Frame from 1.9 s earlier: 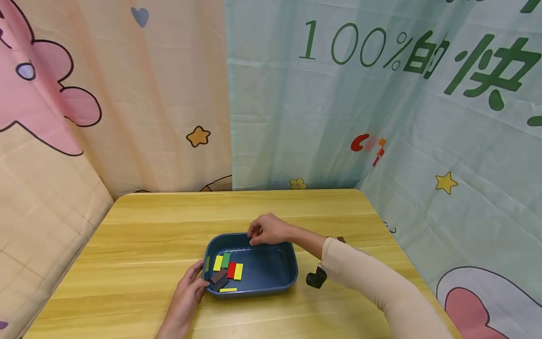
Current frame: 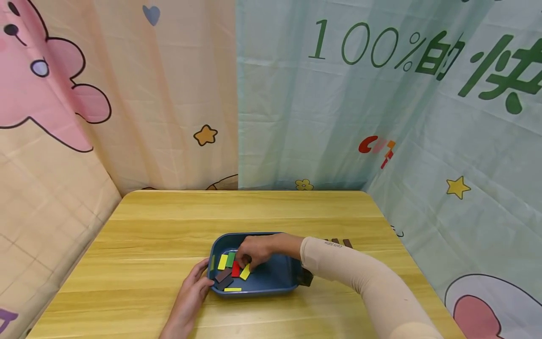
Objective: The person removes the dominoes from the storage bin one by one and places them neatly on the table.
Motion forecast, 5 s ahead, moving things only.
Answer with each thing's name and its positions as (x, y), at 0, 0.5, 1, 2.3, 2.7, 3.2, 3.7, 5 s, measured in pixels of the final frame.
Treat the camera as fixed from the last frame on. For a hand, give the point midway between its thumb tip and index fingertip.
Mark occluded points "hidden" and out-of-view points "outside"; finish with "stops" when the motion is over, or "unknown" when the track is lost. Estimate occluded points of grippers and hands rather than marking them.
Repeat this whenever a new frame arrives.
yellow domino: (246, 272) (247, 271) (255, 255) (291, 232) (308, 238) (319, 256) (320, 262) (320, 263)
right hand: (244, 272) (247, 272) (254, 257) (291, 235) (309, 240) (320, 260) (322, 268) (300, 241)

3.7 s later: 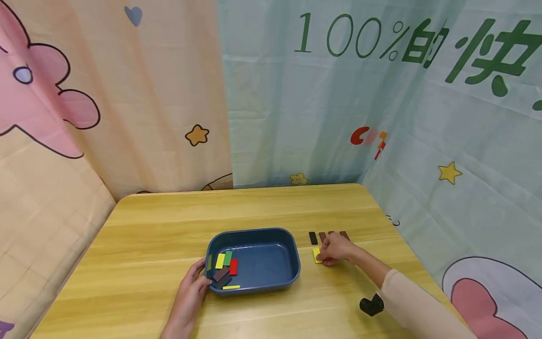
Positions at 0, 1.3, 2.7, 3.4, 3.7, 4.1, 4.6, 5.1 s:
red domino: (234, 267) (234, 267) (234, 267) (233, 269) (234, 269) (237, 265) (246, 251) (258, 243)
right hand: (319, 261) (296, 236) (231, 258) (231, 269) (234, 269) (237, 266) (248, 253) (261, 245)

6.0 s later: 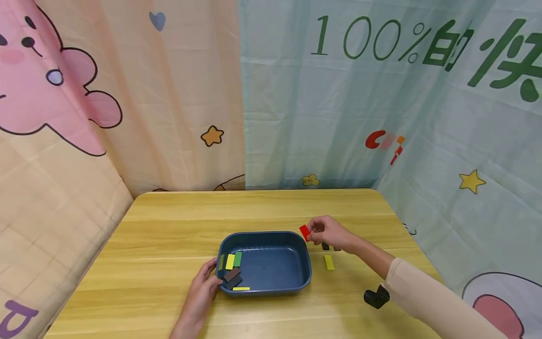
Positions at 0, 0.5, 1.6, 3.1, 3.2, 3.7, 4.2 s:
red domino: (305, 233) (330, 244) (339, 262) (341, 261) (341, 261) (341, 261) hidden
right hand: (307, 238) (330, 249) (343, 268) (314, 242) (306, 242) (270, 241) (247, 246)

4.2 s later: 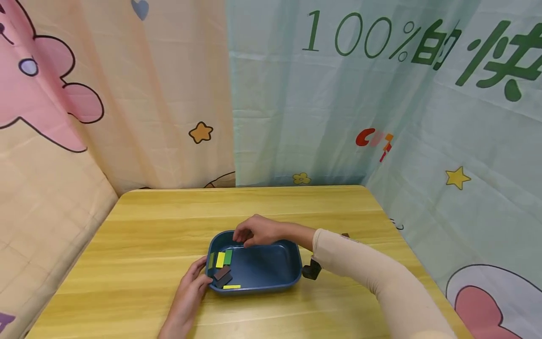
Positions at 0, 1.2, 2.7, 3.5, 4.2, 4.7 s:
green domino: (228, 257) (230, 257) (235, 257) (256, 242) (274, 238) (284, 236)
right hand: (238, 245) (227, 262) (234, 260) (256, 245) (274, 243) (283, 240)

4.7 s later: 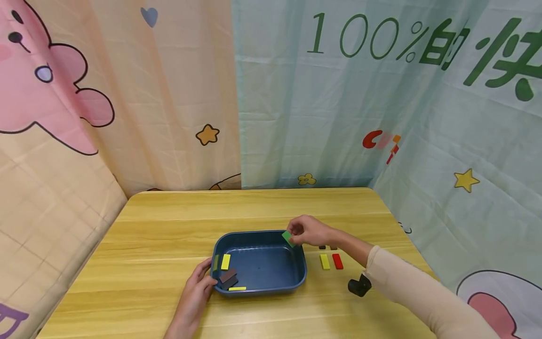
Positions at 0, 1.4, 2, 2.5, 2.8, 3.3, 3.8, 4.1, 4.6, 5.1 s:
green domino: (289, 238) (333, 250) (348, 259) stops
right hand: (288, 242) (332, 251) (348, 261) (352, 263) (351, 264) (345, 247) (333, 231) (313, 228) (287, 228) (262, 230)

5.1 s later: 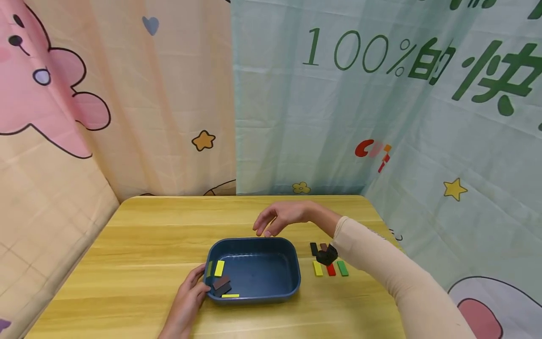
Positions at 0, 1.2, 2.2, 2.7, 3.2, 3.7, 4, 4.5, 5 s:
brown domino: (222, 282) (222, 282) (220, 281) (219, 279) (222, 267) (226, 256) (232, 248) (251, 237) (275, 227)
right hand: (257, 235) (218, 272) (219, 280) (217, 279) (220, 269) (224, 258) (231, 250) (249, 239) (275, 228)

